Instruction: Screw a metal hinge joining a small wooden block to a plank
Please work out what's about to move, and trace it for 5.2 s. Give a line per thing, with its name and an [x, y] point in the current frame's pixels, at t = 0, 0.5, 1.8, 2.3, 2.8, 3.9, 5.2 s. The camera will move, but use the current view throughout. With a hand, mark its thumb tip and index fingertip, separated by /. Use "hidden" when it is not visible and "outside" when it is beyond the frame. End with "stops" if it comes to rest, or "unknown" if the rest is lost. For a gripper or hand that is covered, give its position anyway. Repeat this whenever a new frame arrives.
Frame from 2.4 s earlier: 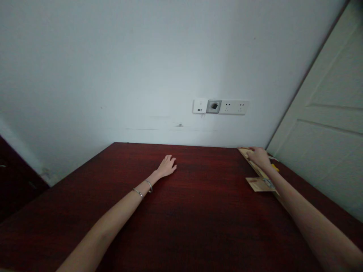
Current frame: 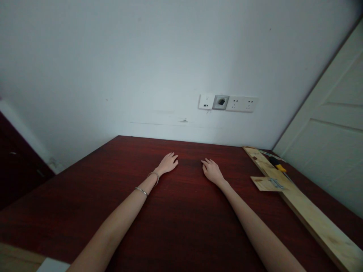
wooden plank with hinged block: [296, 197] [296, 197] [296, 197] [296, 197] [296, 197] [298, 198] [201, 187]
left hand: [177, 161]/[177, 156] [177, 161]/[177, 156] [178, 161]/[178, 157] [211, 153]/[207, 151] [258, 164]/[256, 162] [268, 164]/[263, 168] [195, 155]/[192, 152]

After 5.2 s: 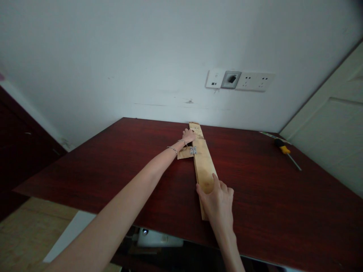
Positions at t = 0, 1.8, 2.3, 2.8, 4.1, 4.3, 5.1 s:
yellow and black screwdriver: [285, 150] hidden [284, 148] [263, 128] [200, 126] stops

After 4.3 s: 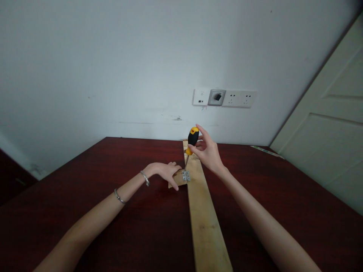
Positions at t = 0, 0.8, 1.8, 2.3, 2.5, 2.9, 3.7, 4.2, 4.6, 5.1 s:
right hand: [191, 146]/[196, 126] [190, 146]/[196, 126] [189, 147]/[195, 126] [189, 148]/[194, 127] [190, 148]/[195, 126] [187, 143]/[190, 127] [186, 138]/[182, 131] [184, 139]/[183, 131] [185, 138]/[183, 131] [183, 141]/[181, 130]

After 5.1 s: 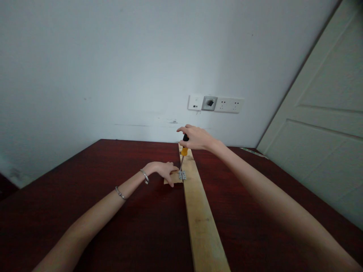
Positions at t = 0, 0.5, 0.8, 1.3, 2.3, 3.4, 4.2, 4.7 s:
yellow and black screwdriver: [184, 152] [184, 151] [185, 152] [184, 152] [190, 143] [198, 174] stops
left hand: [172, 188]/[180, 172] [173, 188]/[180, 172] [173, 188]/[180, 172] [173, 189]/[179, 173] [174, 190]/[180, 171] [179, 174]/[179, 172] stops
right hand: [180, 142]/[178, 132] [180, 141]/[177, 133] [181, 141]/[177, 134] [178, 141]/[176, 133] [190, 131]/[193, 118] [191, 162]/[190, 161] stops

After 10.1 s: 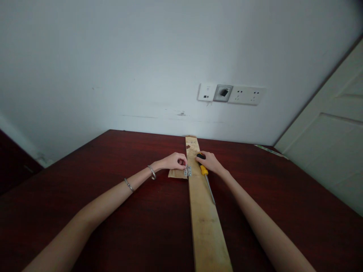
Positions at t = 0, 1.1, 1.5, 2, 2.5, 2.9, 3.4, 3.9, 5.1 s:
yellow and black screwdriver: [204, 170] [207, 163] [209, 150] [211, 158] [206, 170] [203, 171] stops
small metal screw: hidden [186, 167] [186, 167] [177, 146] [123, 151] [101, 160] stops
left hand: [185, 168]/[186, 167] [186, 168]/[186, 167] [186, 168]/[187, 166] [177, 147]/[177, 146] [125, 151]/[126, 152] [104, 157]/[104, 159] [104, 160]/[105, 160] [113, 154]/[113, 155] [180, 186]/[185, 168]
right hand: [196, 158]/[196, 156] [204, 147]/[204, 146] [215, 134]/[220, 128] [210, 141]/[210, 139] [198, 155]/[197, 155] [196, 158]/[196, 158] stops

